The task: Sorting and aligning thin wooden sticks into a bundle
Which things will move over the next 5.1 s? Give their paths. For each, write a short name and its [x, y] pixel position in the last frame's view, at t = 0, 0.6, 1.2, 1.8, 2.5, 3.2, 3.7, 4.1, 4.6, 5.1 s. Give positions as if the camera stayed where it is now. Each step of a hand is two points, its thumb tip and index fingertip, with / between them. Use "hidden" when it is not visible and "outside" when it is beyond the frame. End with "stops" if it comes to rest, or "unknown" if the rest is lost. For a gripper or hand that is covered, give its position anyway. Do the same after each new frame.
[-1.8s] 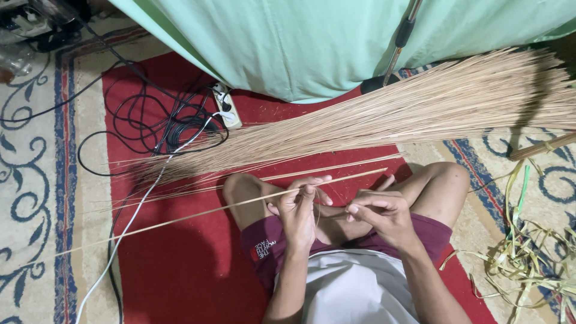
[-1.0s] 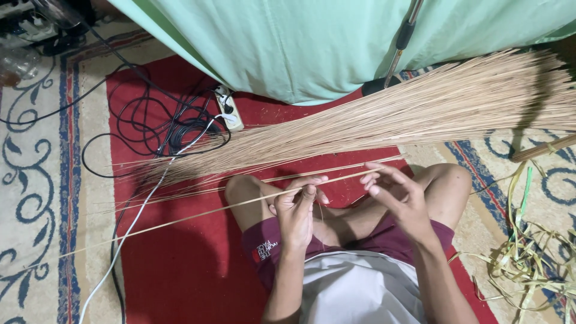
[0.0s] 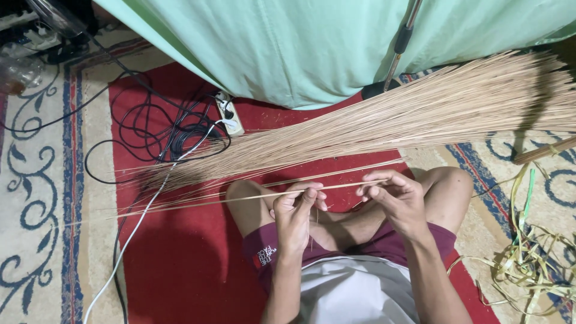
thin wooden stick: [227, 201] [233, 204] [235, 158] [242, 156] [236, 186] [233, 190] [242, 193] [242, 196] [231, 198] [229, 193]
left hand: [315, 188]/[321, 186] [328, 191]/[331, 188] [292, 183]/[294, 182] [317, 179]/[311, 162] [309, 179]/[312, 171] [300, 180]/[312, 178] [304, 182]/[318, 183] [299, 186]/[313, 188] [310, 186]/[325, 187] [302, 185]/[315, 186]
right hand: [366, 188]/[362, 177] [372, 171]/[364, 181] [434, 155]/[423, 160] [452, 148]/[435, 154] [421, 156]/[413, 161] [384, 173]/[377, 171] [364, 184]/[359, 165] [356, 190]/[350, 189] [387, 176]/[383, 174] [396, 178]/[388, 171]

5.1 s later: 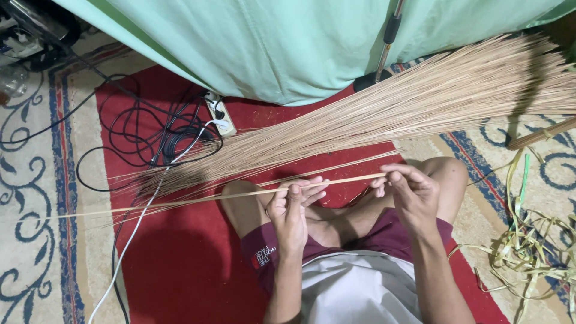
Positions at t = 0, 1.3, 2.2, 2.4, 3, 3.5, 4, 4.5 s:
thin wooden stick: [220, 197] [223, 199] [203, 223] [203, 221] [202, 220] [212, 209] [218, 206] [218, 206]
left hand: [295, 185]/[308, 185] [283, 185]/[297, 183] [292, 191]/[304, 188] [287, 190]/[300, 188] stops
right hand: [390, 173]/[382, 166] [380, 174]/[365, 176] [378, 166]/[371, 172] [367, 180]/[362, 184] [383, 170]/[376, 175] [378, 182]/[372, 160] [387, 175]/[383, 171] [385, 171]/[386, 171]

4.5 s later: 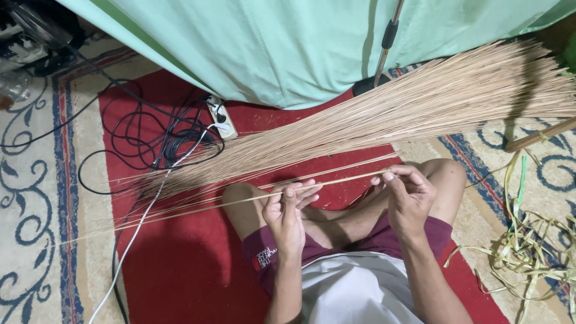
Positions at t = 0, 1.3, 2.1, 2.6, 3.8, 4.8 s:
thin wooden stick: [220, 205] [219, 208] [219, 206] [193, 207] [211, 206] [217, 205]
left hand: [288, 189]/[299, 187] [287, 189]/[298, 187] [286, 188]/[298, 186] [310, 183]/[323, 184] [303, 186]/[314, 186] [312, 181]/[321, 181]
right hand: [385, 171]/[385, 171] [382, 171]/[382, 172] [385, 176]/[372, 162] [356, 176]/[347, 186] [348, 189]/[345, 187] [336, 194]/[334, 200]

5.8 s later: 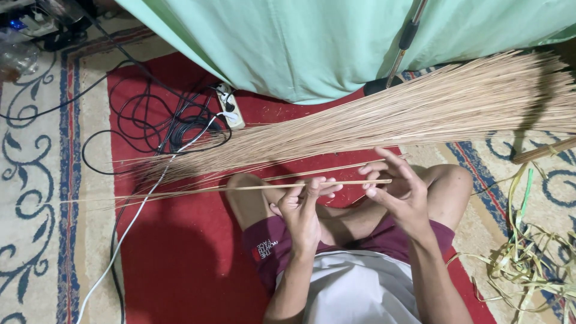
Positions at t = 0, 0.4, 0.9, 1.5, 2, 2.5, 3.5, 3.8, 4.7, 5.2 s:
thin wooden stick: [225, 189] [219, 187] [220, 196] [196, 181] [205, 182] [227, 171] [271, 177] [268, 176] [264, 175] [263, 175]
left hand: [317, 180]/[325, 179] [334, 183]/[328, 179] [320, 174]/[334, 182] [325, 180]/[340, 188] [302, 173]/[315, 173] [186, 170]/[202, 163] [310, 176]/[309, 167] [306, 172]/[303, 170] stops
right hand: [365, 190]/[376, 148] [354, 186]/[352, 178] [361, 183]/[361, 180] [376, 168]/[363, 183] [351, 188]/[351, 185] [422, 139]/[426, 139] [388, 160]/[392, 153] [374, 163]/[375, 158] [373, 157]/[374, 155] [372, 155]/[372, 153]

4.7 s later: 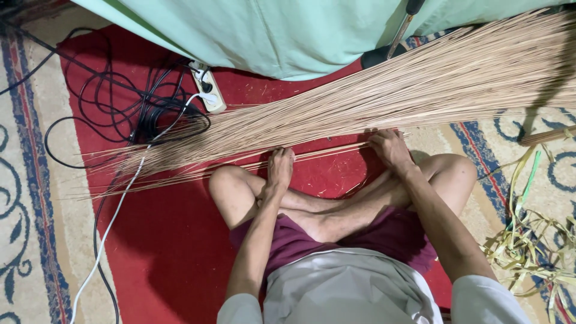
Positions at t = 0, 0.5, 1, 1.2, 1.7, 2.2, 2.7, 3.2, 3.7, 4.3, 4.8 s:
thin wooden stick: hidden hidden hidden hidden hidden [352, 135] [325, 176] [353, 173] [385, 185] [365, 192] [331, 204]
left hand: [293, 159]/[291, 158] [293, 160]/[294, 159] [300, 164]/[293, 155] [299, 154]/[289, 148] [294, 151]/[285, 145] [252, 157]/[268, 157] [272, 196]/[292, 192] [261, 205]/[280, 196] [246, 228]/[270, 217] [257, 236]/[283, 228] [245, 232]/[268, 226]
right hand: [369, 144]/[370, 142] [368, 143]/[368, 140] [365, 145]/[368, 138] [361, 132]/[374, 140] [374, 121]/[370, 126] [417, 112]/[413, 114] [366, 144]/[363, 149] [336, 165]/[330, 175] [327, 185]/[322, 192] [321, 198]/[315, 188] [331, 195]/[328, 176]

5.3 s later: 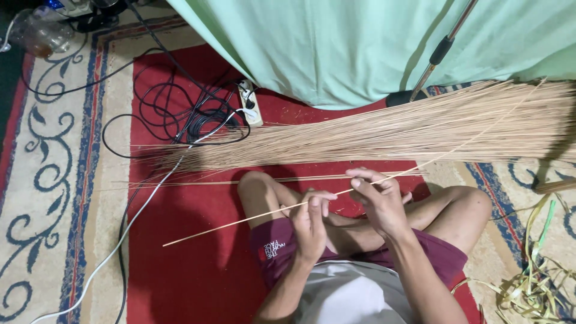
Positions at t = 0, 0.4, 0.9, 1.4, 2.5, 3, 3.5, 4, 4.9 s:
thin wooden stick: [360, 187] [349, 190] [329, 194] [309, 205] [332, 207] [325, 205] [356, 197] stops
left hand: [313, 196]/[333, 202] [301, 198]/[322, 204] [289, 194]/[310, 199] [307, 201]/[329, 208] [310, 203]/[331, 209] [321, 201]/[341, 206] [303, 191]/[321, 197] [314, 193]/[335, 199] [328, 195]/[348, 198]
right hand: [352, 182]/[347, 172] [360, 181]/[352, 171] [356, 190]/[352, 181] [352, 198]/[346, 191] [371, 200]/[367, 190] [378, 194]/[369, 180] [381, 192]/[380, 172] [390, 191]/[388, 175] [412, 190]/[392, 180]

